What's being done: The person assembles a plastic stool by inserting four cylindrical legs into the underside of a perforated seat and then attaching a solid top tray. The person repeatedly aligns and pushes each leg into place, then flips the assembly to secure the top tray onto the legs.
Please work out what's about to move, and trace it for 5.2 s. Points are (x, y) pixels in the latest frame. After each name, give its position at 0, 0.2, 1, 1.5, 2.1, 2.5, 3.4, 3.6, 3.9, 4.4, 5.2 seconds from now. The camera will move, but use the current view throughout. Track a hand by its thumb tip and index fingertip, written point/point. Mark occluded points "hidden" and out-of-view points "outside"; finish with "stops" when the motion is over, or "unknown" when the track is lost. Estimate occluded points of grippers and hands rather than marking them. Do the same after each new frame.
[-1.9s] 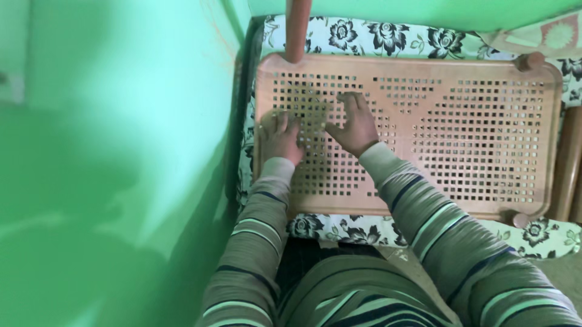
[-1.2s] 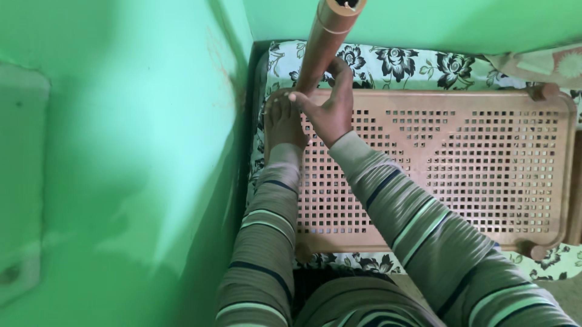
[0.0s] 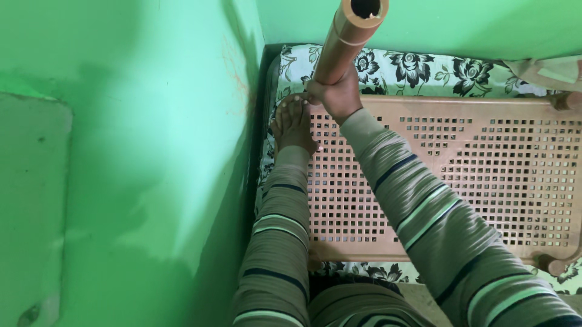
brown cylindrical plastic leg: (344, 45) (344, 47) (380, 56) (399, 122) (502, 220) outside outside outside outside outside outside
left hand: (318, 147)/(305, 100) (316, 147)/(305, 101) (315, 148)/(301, 106) (327, 159)/(321, 147) (449, 224)/(423, 197) (520, 273)/(494, 232) (574, 317)/(570, 271) (578, 307)/(568, 263) outside outside/(556, 217) (581, 264)/(567, 241)
right hand: (308, 85)/(315, 74) (308, 84)/(317, 76) (339, 57)/(353, 52) (381, 91)/(365, 105) (440, 193)/(424, 177) (526, 252)/(514, 222) outside outside outside outside (567, 278)/(575, 272)

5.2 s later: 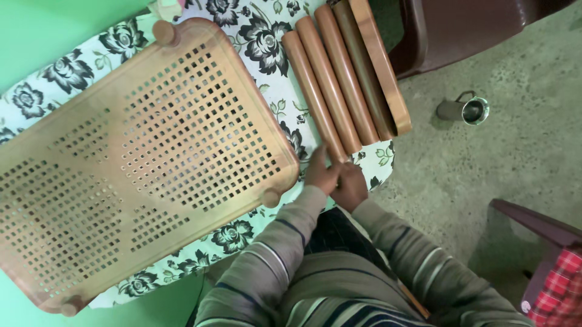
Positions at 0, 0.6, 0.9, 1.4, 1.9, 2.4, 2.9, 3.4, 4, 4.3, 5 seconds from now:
brown cylindrical plastic leg: (315, 97) (315, 97) (315, 97) (315, 97) (301, 79) (301, 98) (264, 164) (132, 286) outside outside outside
left hand: (339, 159)/(324, 140) (348, 175)/(340, 169) (338, 152)/(328, 146) (323, 135)/(322, 135) (312, 128)/(322, 127) (320, 133)/(324, 130) (317, 148)/(306, 131) (267, 178)/(250, 156) (133, 239)/(120, 212) (82, 254)/(70, 227) (17, 236)/(21, 217)
right hand: (325, 184)/(332, 173) (326, 196)/(325, 183) (334, 163)/(338, 152) (326, 140)/(331, 126) (318, 142)/(329, 135) (323, 143)/(342, 126) (322, 178)/(324, 157) (278, 219)/(270, 187) (152, 269)/(149, 234) (95, 282)/(87, 251) outside

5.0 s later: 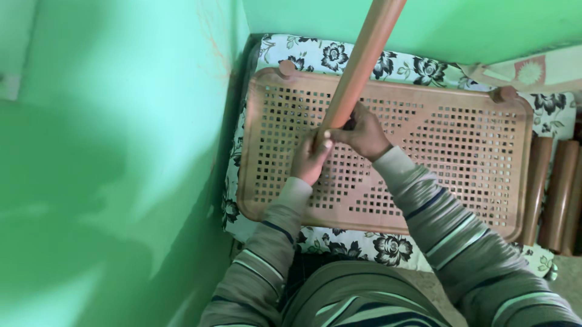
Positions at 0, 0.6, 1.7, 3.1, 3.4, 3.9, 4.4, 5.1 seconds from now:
brown cylindrical plastic leg: (358, 73) (359, 63) (316, 32) (317, 34) (313, 33) (306, 28) (274, 59) (274, 59)
left hand: (329, 142)/(324, 129) (295, 106)/(289, 92) (279, 99)/(272, 76) (274, 97)/(263, 73) (276, 99)/(264, 73) (276, 100)/(262, 78) (282, 124)/(272, 102) (370, 185)/(371, 156)
right hand: (329, 133)/(337, 109) (301, 102)/(306, 87) (289, 72)/(293, 57) (286, 77)/(290, 61) (282, 75)/(286, 57) (285, 77)/(291, 63) (305, 109)/(320, 75) (379, 176)/(400, 150)

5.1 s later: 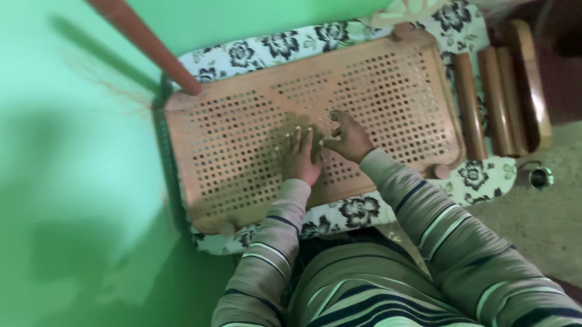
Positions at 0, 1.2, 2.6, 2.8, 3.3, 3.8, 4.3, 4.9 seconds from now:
brown cylindrical plastic leg: (470, 107) (478, 79) (482, 74) (463, 75) (413, 91) (346, 89) (305, 116) (278, 145)
left hand: (321, 153)/(310, 128) (464, 138)/(465, 121) (507, 108)/(486, 102) (488, 109)/(469, 98) (439, 139)/(417, 119) (353, 168)/(331, 141) (273, 191)/(250, 174) (261, 218)/(236, 198)
right hand: (323, 143)/(333, 112) (476, 123)/(488, 110) (511, 135)/(488, 132) (491, 127)/(465, 128) (434, 134)/(410, 128) (338, 158)/(326, 145) (273, 183)/(263, 162) (258, 196)/(244, 179)

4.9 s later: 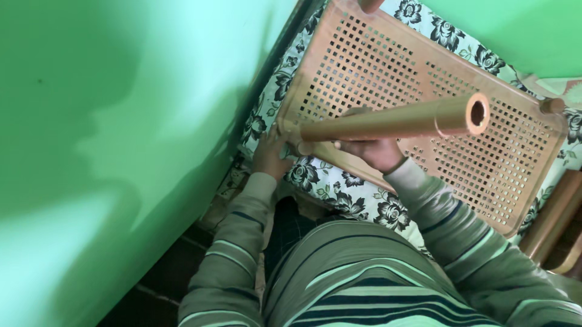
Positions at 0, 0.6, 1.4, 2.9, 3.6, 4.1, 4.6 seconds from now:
brown cylindrical plastic leg: (391, 123) (368, 144) (353, 148) (326, 144) stops
left hand: (292, 165)/(289, 132) (293, 164)/(293, 132) (292, 164)/(294, 132) (301, 160)/(299, 142) stops
right hand: (337, 147)/(340, 124) (326, 159)/(326, 139) (324, 165)/(322, 138) (313, 165)/(306, 144) (314, 165)/(309, 139) (312, 167)/(308, 137) (315, 167)/(315, 137)

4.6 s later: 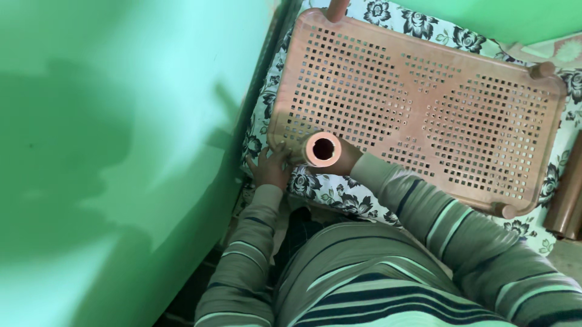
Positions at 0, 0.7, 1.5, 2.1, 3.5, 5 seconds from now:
brown cylindrical plastic leg: (309, 152) (289, 156) stops
brown cylindrical plastic leg: (566, 191) (566, 191) (566, 191) (566, 191) (566, 191) (557, 172)
left hand: (291, 166)/(289, 152) (319, 181)/(309, 182) (448, 200)/(454, 179) (465, 219)/(473, 198) (537, 232)/(549, 214) (519, 224)/(515, 200)
right hand: (309, 172)/(304, 144) (351, 168)/(352, 137) (460, 192)/(469, 170) (500, 204)/(507, 189) (547, 219)/(559, 210) (525, 213)/(528, 212)

